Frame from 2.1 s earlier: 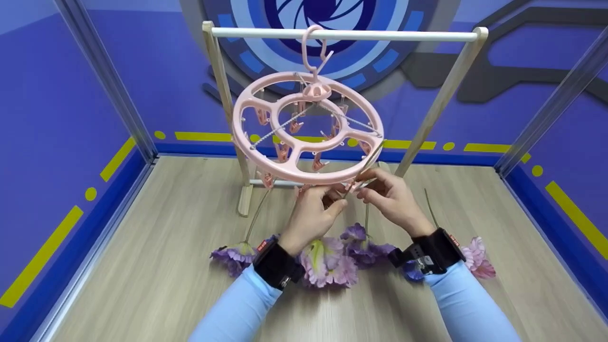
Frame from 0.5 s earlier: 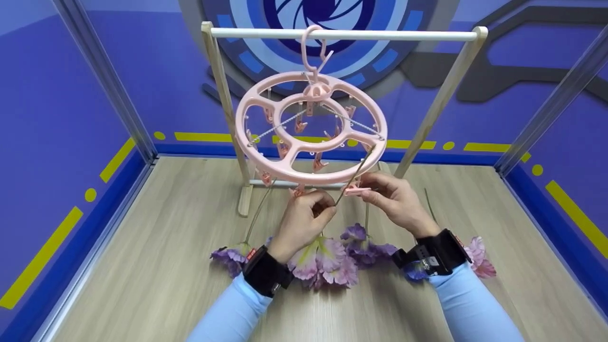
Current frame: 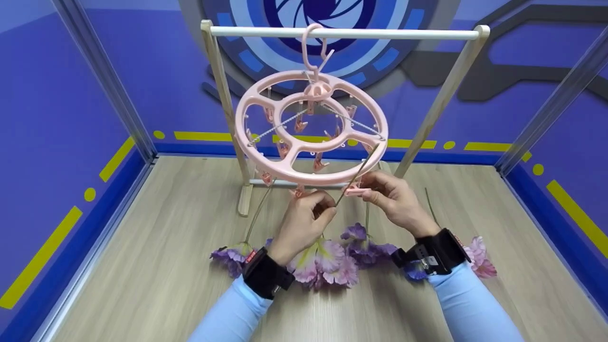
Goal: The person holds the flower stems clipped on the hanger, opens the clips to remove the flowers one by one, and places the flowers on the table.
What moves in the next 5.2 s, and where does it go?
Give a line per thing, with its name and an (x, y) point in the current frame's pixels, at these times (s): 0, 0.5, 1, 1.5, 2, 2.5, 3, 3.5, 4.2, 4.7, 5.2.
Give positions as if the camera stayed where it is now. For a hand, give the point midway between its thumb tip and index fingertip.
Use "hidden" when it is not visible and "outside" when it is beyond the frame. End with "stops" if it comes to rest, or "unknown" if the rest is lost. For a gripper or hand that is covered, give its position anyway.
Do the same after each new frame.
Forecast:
pink and yellow-green artificial flower: (313, 255) (313, 256) (311, 257) (311, 258) (312, 258) (311, 257) (311, 258) (305, 260) (287, 262) (265, 267) (244, 280)
left hand: (338, 214) (337, 215) (336, 214) (335, 215) (334, 216) (331, 217) (330, 217) (321, 216) (293, 216) (267, 224) (253, 232)
right hand: (361, 193) (362, 193) (361, 191) (362, 192) (363, 188) (361, 190) (356, 201) (352, 204) (347, 208) (342, 210) (339, 213)

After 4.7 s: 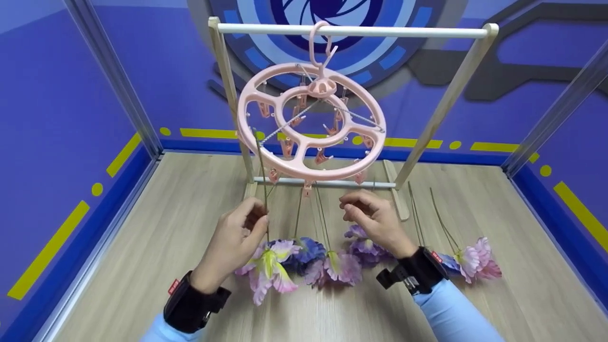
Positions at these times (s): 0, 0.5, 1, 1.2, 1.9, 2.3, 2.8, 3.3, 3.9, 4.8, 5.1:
pink and yellow-green artificial flower: (269, 263) (248, 276) (233, 280) (228, 281) (211, 279) (202, 276) (200, 274) (201, 275) (208, 268) (211, 257) (210, 256)
left hand: (271, 220) (257, 229) (244, 230) (239, 228) (225, 222) (222, 217) (222, 220) (225, 224) (229, 221) (232, 216) (231, 212)
right hand: (347, 208) (343, 211) (339, 212) (339, 211) (339, 212) (336, 212) (313, 217) (295, 223) stops

